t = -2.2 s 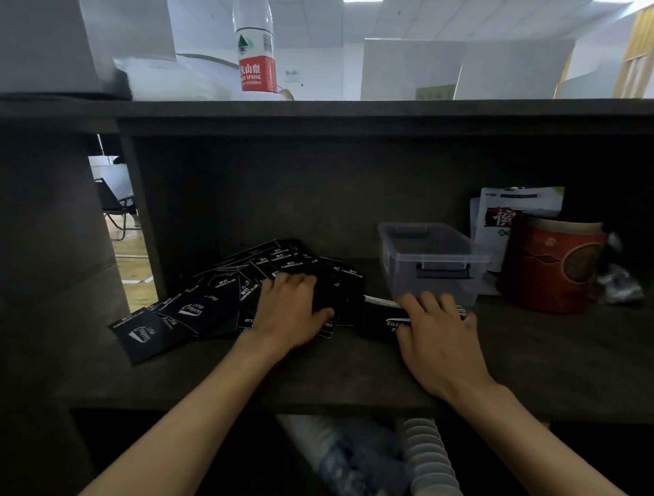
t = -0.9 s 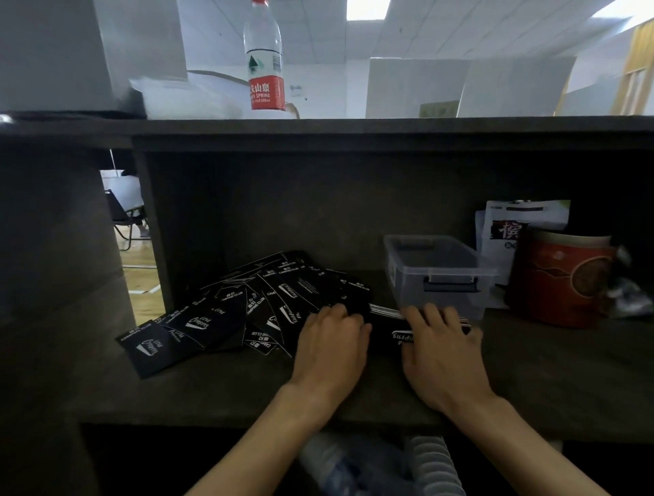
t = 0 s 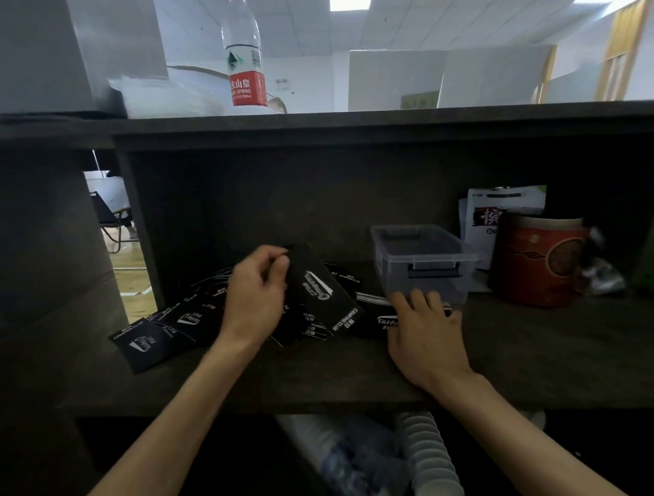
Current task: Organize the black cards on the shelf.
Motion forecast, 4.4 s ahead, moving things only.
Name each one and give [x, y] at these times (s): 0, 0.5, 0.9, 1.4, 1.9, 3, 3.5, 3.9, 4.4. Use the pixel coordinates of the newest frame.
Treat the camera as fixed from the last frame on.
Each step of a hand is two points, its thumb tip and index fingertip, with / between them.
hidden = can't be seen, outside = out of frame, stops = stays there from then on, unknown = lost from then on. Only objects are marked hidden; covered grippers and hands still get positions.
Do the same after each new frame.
black card with white logo: [320, 289] [361, 311] [388, 320] [390, 320] hidden hidden hidden hidden hidden
black card with white logo: hidden hidden hidden [311, 290] [330, 292] [390, 321] [389, 321] hidden hidden
black card with white logo: hidden hidden hidden hidden hidden [303, 286] [300, 284] [338, 317] [384, 325]
left hand: [283, 256]/[295, 256] [322, 295]/[320, 302] [355, 300]/[345, 314] [324, 282]/[325, 281] [297, 266]/[309, 267] [338, 289]/[321, 273] [304, 261]/[306, 264] [304, 293]/[314, 294] [363, 310]/[352, 317]
right hand: [388, 322]/[389, 291] [392, 337]/[384, 286] [374, 318]/[384, 289] [376, 316]/[385, 293] [376, 319]/[385, 294] [382, 323]/[384, 294] [380, 324]/[384, 295] [382, 325]/[385, 292] [370, 325]/[379, 292]

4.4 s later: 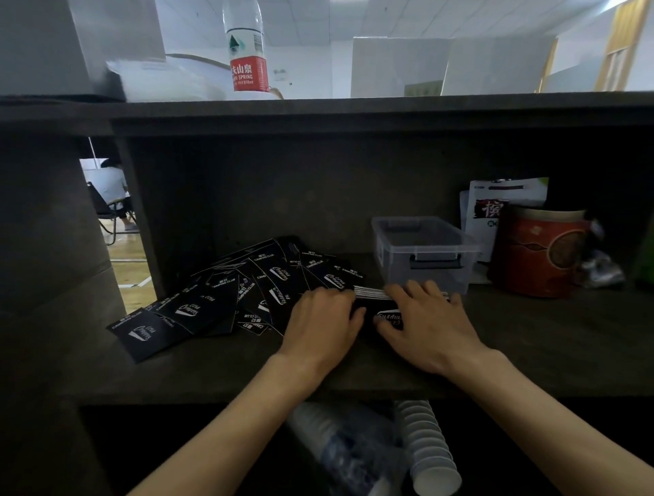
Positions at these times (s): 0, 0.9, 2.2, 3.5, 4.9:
stack of black cards: [388, 305] [392, 307] [388, 307] [389, 307] [412, 304]
black card with white logo: hidden hidden [280, 289] [377, 313] [412, 309]
left hand: [366, 300]/[355, 307] [324, 278]/[334, 272] [300, 290]/[289, 274] [345, 306]/[368, 289] [334, 264]/[330, 266]
right hand: [373, 316]/[381, 283] [376, 313]/[387, 290] [382, 314]/[385, 289] [375, 318]/[380, 286] [412, 306]/[415, 279]

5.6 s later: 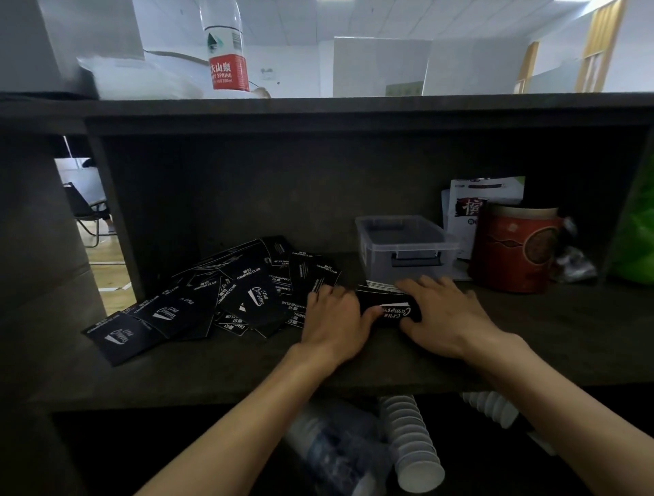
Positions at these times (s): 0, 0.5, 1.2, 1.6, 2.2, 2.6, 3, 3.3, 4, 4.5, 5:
stack of black cards: [394, 300] [396, 298] [396, 298] [395, 301] [398, 300] [396, 302] [396, 301] [399, 301] [389, 303] [366, 304] [361, 307]
black card with white logo: hidden [302, 281] [343, 292] [382, 307] [398, 308] hidden hidden hidden hidden hidden hidden
black card with white logo: hidden hidden hidden hidden [301, 282] [332, 252] [317, 267] [350, 297] [392, 311] [368, 312] hidden
black card with white logo: hidden hidden hidden hidden [255, 299] [255, 299] [255, 299] [255, 299] [255, 299] [254, 303] [279, 299]
left hand: [380, 303]/[354, 300] [334, 297]/[309, 285] [319, 275]/[334, 268] [363, 298]/[375, 270] [322, 296]/[317, 277] [294, 226]/[301, 231] [266, 249]/[282, 257] [310, 270]/[313, 282] [325, 296]/[321, 290] [282, 319]/[280, 300] [264, 322]/[270, 286]
right hand: [395, 315]/[393, 275] [383, 304]/[397, 284] [384, 307]/[398, 286] [386, 317]/[395, 281] [383, 308]/[398, 284] [381, 311]/[398, 286] [382, 310]/[398, 286] [385, 321]/[395, 281] [375, 310]/[391, 286] [353, 311]/[369, 286] [352, 310]/[369, 291]

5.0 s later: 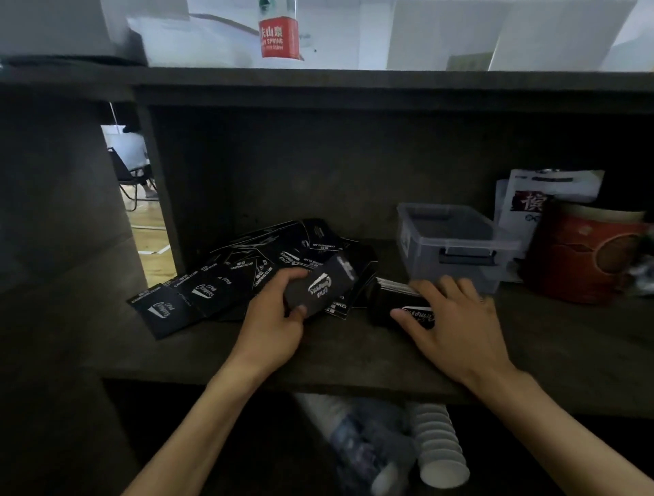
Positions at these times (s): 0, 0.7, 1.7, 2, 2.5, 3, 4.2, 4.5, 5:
black card with white logo: [320, 286] [375, 305] [404, 312] hidden hidden hidden hidden hidden hidden
black card with white logo: hidden hidden [306, 294] [330, 282] [379, 311] [401, 313] hidden hidden hidden
black card with white logo: hidden hidden hidden hidden hidden [291, 291] [330, 303] [385, 310] [401, 315]
left hand: [304, 309]/[311, 272] [334, 297]/[363, 276] [319, 286]/[321, 289] [302, 289]/[308, 257] [347, 299]/[364, 278] [345, 293]/[336, 260] [296, 280]/[315, 270] [359, 290]/[370, 270] [340, 272]/[345, 268]
right hand: [397, 307]/[413, 286] [414, 292]/[407, 276] [390, 308]/[405, 284] [391, 308]/[404, 285] [395, 323]/[401, 279] [383, 312]/[401, 277] [383, 319]/[400, 277] [392, 327]/[399, 278] [380, 318]/[401, 281]

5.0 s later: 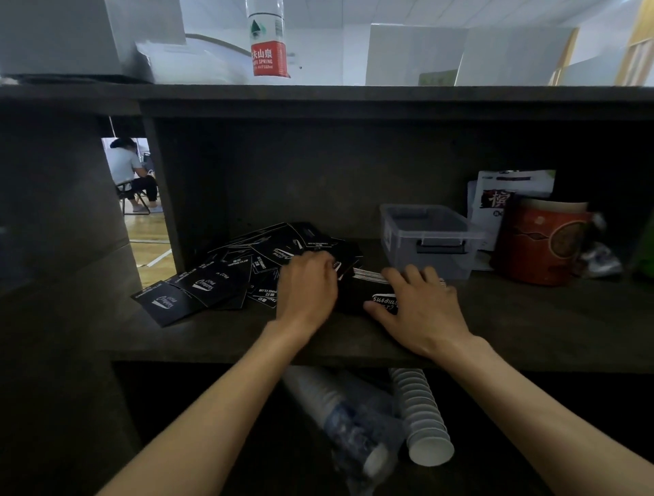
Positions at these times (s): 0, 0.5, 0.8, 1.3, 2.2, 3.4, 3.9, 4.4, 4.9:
black card with white logo: hidden hidden hidden [302, 250] [307, 289] [384, 299] [385, 298] [384, 298] hidden
black card with white logo: hidden hidden hidden hidden hidden hidden hidden [315, 267] [304, 249]
left hand: [328, 262]/[332, 259] [336, 265]/[319, 241] [326, 266]/[314, 270] [313, 252]/[310, 255] [302, 281]/[317, 269] [345, 254]/[349, 248] [327, 287]/[324, 281] [338, 286]/[328, 265] [284, 243]/[276, 203]

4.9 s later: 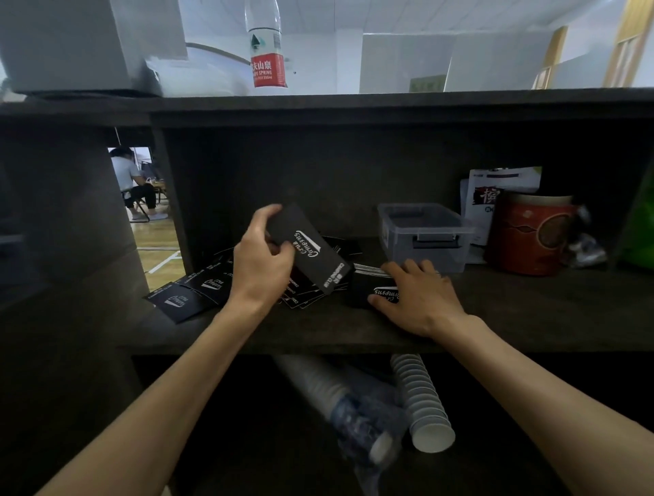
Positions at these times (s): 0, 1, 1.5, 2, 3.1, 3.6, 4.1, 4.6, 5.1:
black card with white logo: [308, 246] [384, 291] [384, 292] hidden hidden hidden hidden hidden hidden
black card with white logo: hidden hidden [316, 263] [325, 256] [378, 290] [382, 290] hidden hidden hidden
black card with white logo: hidden hidden hidden hidden hidden [299, 280] [320, 266] [353, 279] [378, 292]
left hand: [289, 241]/[280, 204] [337, 260]/[337, 260] [327, 264]/[331, 250] [320, 286]/[287, 211] [359, 289]/[348, 289] [319, 282]/[313, 278] [310, 263]/[291, 229] [342, 280]/[312, 263] [359, 300]/[374, 254]

